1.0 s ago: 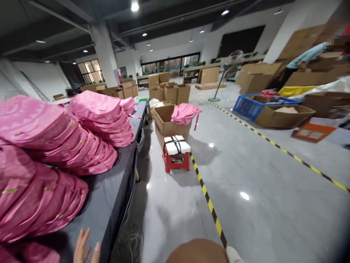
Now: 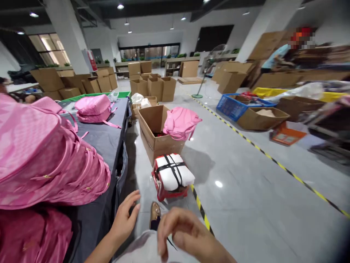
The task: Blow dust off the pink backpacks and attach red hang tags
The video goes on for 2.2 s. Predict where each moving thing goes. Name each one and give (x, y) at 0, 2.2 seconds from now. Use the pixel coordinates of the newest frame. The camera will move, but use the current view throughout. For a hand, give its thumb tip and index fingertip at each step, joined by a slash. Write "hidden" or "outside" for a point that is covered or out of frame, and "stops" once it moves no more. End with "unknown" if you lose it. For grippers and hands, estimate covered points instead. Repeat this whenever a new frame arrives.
left hand: (138, 205)/(141, 197) (131, 112)/(129, 112)

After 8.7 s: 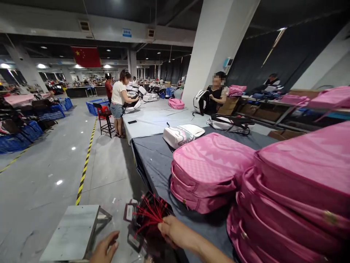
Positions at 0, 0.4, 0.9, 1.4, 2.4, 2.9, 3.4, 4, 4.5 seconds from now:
bunch of red-stringed hang tags: (149, 218) (150, 157) (158, 148) (157, 148) (158, 152) hidden hidden (160, 147) (159, 146)
white shark-mouth backpack: (183, 135) (183, 135) (183, 135) (183, 135) (184, 131) (187, 126) (190, 123) stops
left hand: (117, 232)/(119, 224) (135, 182)/(136, 181) (147, 145)/(149, 147) (148, 143)/(148, 144) (175, 137)/(178, 134) (180, 132)/(181, 129) (182, 132)/(185, 129) (158, 147)/(157, 149) (156, 144)/(155, 146)
right hand: (157, 227)/(163, 233) (159, 161)/(161, 165) (162, 142)/(162, 145) unknown

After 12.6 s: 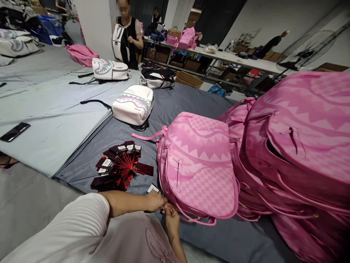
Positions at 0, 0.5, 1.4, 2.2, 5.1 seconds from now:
bunch of red-stringed hang tags: (121, 167) (121, 167) (124, 161) (128, 160) (127, 166)
red hang tag with white label: hidden hidden (118, 191) (139, 193) (164, 197)
right hand: (165, 204)/(164, 206) (165, 204)/(164, 206) (131, 183)/(128, 176) (143, 195)/(144, 197) (172, 201)/(167, 195)

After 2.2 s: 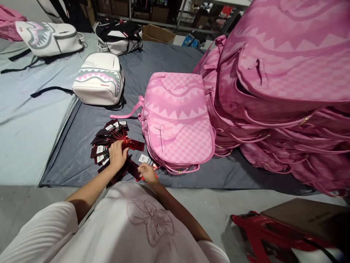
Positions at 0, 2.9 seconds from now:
red hang tag with white label: (133, 169) (155, 165)
left hand: (128, 149)/(126, 144) (153, 157)/(152, 156)
right hand: (137, 170)/(139, 171) (162, 165)/(158, 162)

